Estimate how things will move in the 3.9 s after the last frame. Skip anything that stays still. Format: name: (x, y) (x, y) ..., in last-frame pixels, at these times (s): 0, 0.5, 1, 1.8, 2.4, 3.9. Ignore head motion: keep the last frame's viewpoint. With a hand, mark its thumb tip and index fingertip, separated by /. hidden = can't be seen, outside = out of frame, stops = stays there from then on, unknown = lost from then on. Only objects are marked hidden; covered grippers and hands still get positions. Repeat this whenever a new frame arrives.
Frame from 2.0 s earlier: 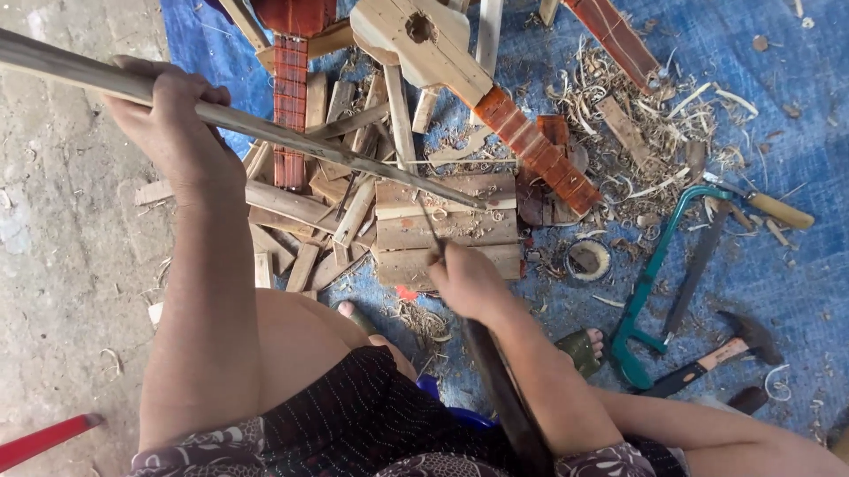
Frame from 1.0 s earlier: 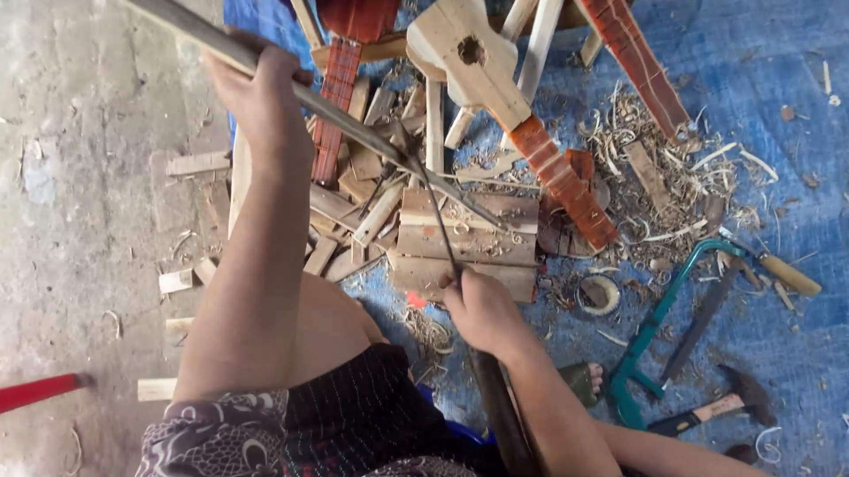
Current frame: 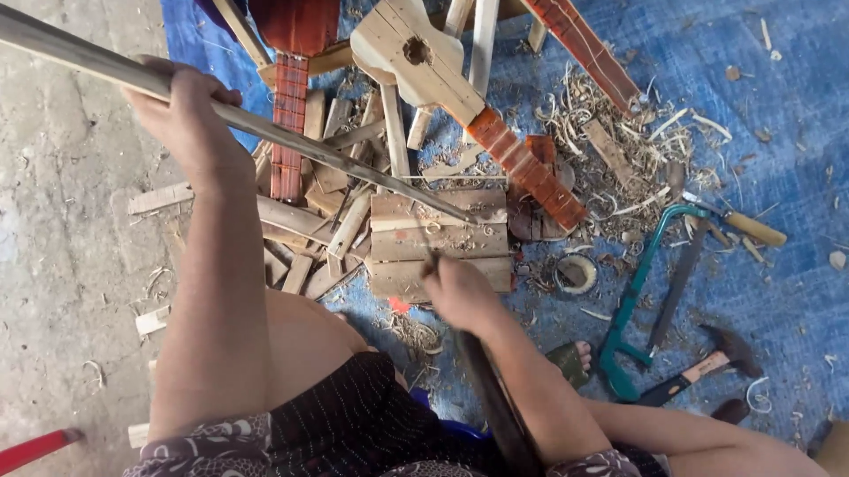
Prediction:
long wooden stick: (249, 123) (258, 116) (270, 112) (268, 110) (270, 110) (299, 83)
long-handled curved knife: (448, 294) (447, 292) (451, 295) (477, 291) stops
left hand: (196, 85)/(173, 69) (203, 65)/(180, 53) (213, 64)/(190, 50) (203, 57)/(181, 51) (197, 51)/(181, 47) outside
right hand: (427, 277)/(426, 290) (427, 282)/(424, 289) (429, 278)/(430, 288) (461, 262)/(461, 278) (459, 258)/(464, 277) (461, 258)/(469, 279)

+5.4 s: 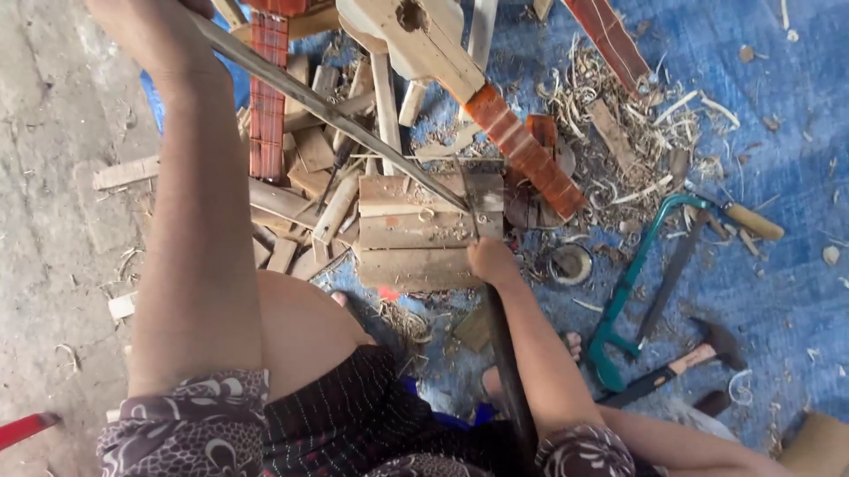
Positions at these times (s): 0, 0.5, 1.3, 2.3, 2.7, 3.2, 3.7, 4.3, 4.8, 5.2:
long wooden stick: (272, 74) (266, 65) (267, 94) (255, 92) (256, 91) (255, 85) (252, 82) (254, 87) (304, 63) (297, 96)
long-handled curved knife: (488, 278) (468, 275) (462, 309) (464, 297) (477, 286) (467, 287) (468, 287) (488, 280) (477, 280) (471, 284)
left hand: outside outside (181, 23)/(153, 7) (181, 27)/(149, 1) (162, 14)/outside outside (168, 10)/outside outside outside (275, 34)/(263, 7)
right hand: (475, 247)/(480, 261) (444, 255)/(440, 261) (437, 282)/(425, 294) (442, 275)/(432, 284) (459, 248)/(461, 272) (449, 256)/(448, 278) (448, 260)/(454, 279) (474, 253)/(474, 267) (455, 254)/(452, 265) (452, 256)/(446, 269)

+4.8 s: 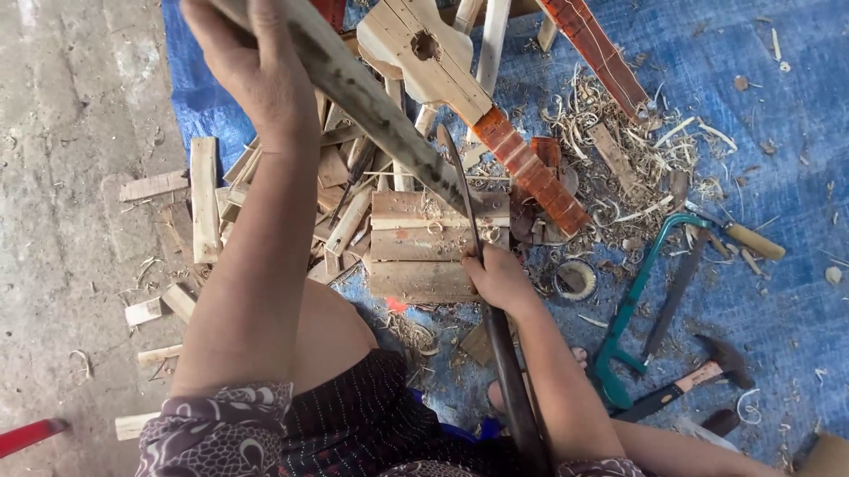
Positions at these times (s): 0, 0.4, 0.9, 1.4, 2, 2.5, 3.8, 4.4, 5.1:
long wooden stick: (338, 77) (336, 102) (332, 138) (322, 150) (316, 161) (291, 160) (297, 159) (305, 159) (310, 162)
long-handled curved knife: (486, 285) (480, 289) (478, 294) (491, 291) (481, 313) (476, 318) (477, 290) (475, 293) (485, 294)
left hand: outside (322, 49)/(315, 27) (328, 119)/(302, 76) (336, 160)/(304, 125) (338, 165)/(300, 133) (293, 156)/(258, 127) (323, 154)/(291, 129) (334, 150)/(298, 132) (339, 160)/(303, 133)
right hand: (465, 259)/(462, 270) (461, 262)/(456, 275) (457, 268)/(447, 280) (468, 270)/(458, 283) (462, 294)/(449, 303) (453, 296)/(442, 311) (457, 256)/(455, 279) (460, 264)/(458, 284) (461, 267)/(453, 281)

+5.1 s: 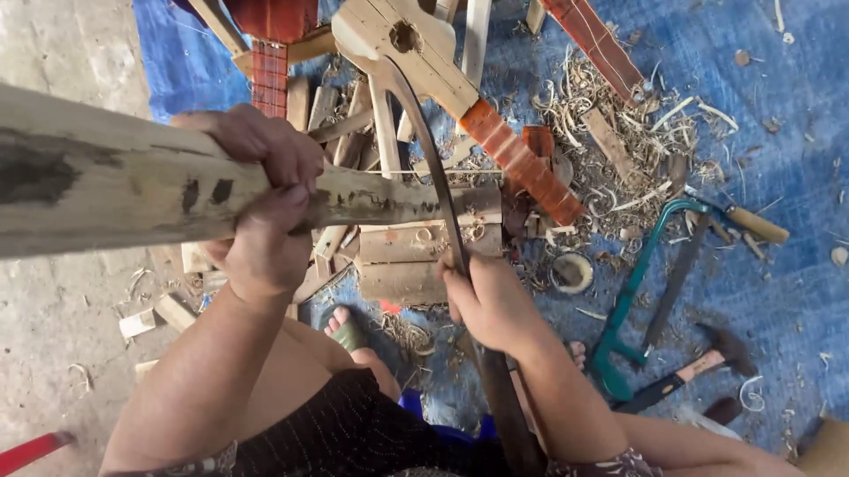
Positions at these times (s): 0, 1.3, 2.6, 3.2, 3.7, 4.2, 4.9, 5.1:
long wooden stick: (259, 188) (271, 190) (258, 141) (227, 162) (233, 157) (229, 164) (258, 156) (242, 145)
long-handled curved knife: (472, 299) (478, 282) (480, 294) (477, 307) (444, 311) (448, 302) (441, 312) (401, 346)
left hand: (294, 182)/(246, 160) (313, 188)/(263, 162) (235, 78)/(207, 68) (155, 89)/(181, 96) (115, 70)/(167, 89) (102, 84)/(169, 94) (115, 60)/(140, 77) (111, 54)/(134, 69)
right hand: (447, 272)/(439, 287) (462, 255)/(454, 270) (471, 276)/(451, 277) (461, 302)/(451, 302) (430, 322)/(411, 317) (434, 317)/(422, 309) (425, 329)/(415, 319) (389, 382)/(380, 358)

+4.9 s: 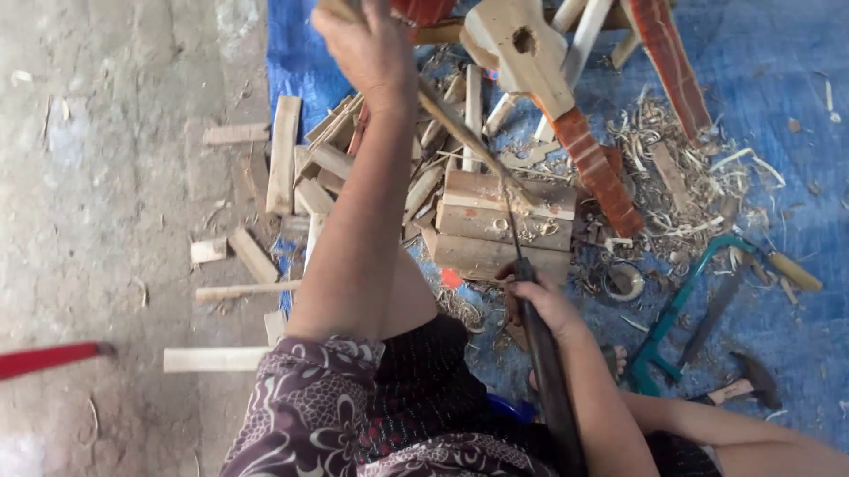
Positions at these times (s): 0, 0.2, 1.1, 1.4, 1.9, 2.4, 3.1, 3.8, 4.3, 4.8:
long wooden stick: (424, 95) (417, 82) (436, 64) (447, 70) (466, 68) (469, 69) (468, 74) (522, 40) (543, 40) (533, 60)
long-handled curved knife: (525, 276) (500, 289) (539, 278) (537, 271) (545, 271) (556, 277) (543, 275) (557, 269) (566, 273) (560, 278)
left hand: outside/(356, 10) outside/(356, 2) outside outside outside outside outside outside (572, 11)/outside (546, 14)/outside
right hand: (509, 288)/(498, 280) (487, 317)/(476, 298) (525, 284)/(516, 279) (515, 292)/(507, 274) (528, 288)/(518, 275) (540, 280)/(531, 277) (522, 293)/(513, 280) (538, 285)/(525, 270) (555, 300)/(527, 282) (549, 303)/(523, 285)

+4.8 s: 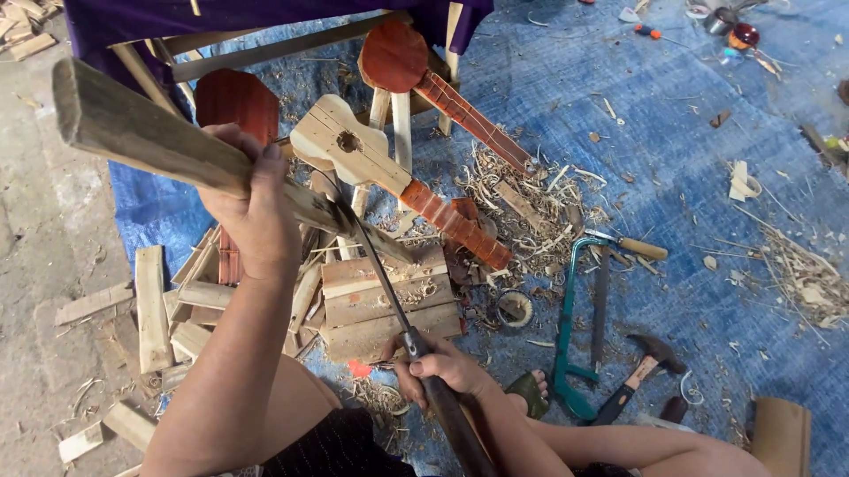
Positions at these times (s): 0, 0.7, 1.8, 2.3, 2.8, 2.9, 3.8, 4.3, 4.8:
long wooden stick: (279, 189) (285, 190) (287, 190) (280, 192) (273, 194) (266, 190) (254, 205) (250, 211) (241, 212)
right hand: (411, 370)/(386, 360) (413, 370)/(389, 360) (440, 323)/(416, 326) (530, 389)/(523, 382) (552, 444)/(543, 446) (506, 417)/(490, 410) (401, 338)/(391, 333) (392, 351)/(385, 352) (389, 356)/(386, 361)

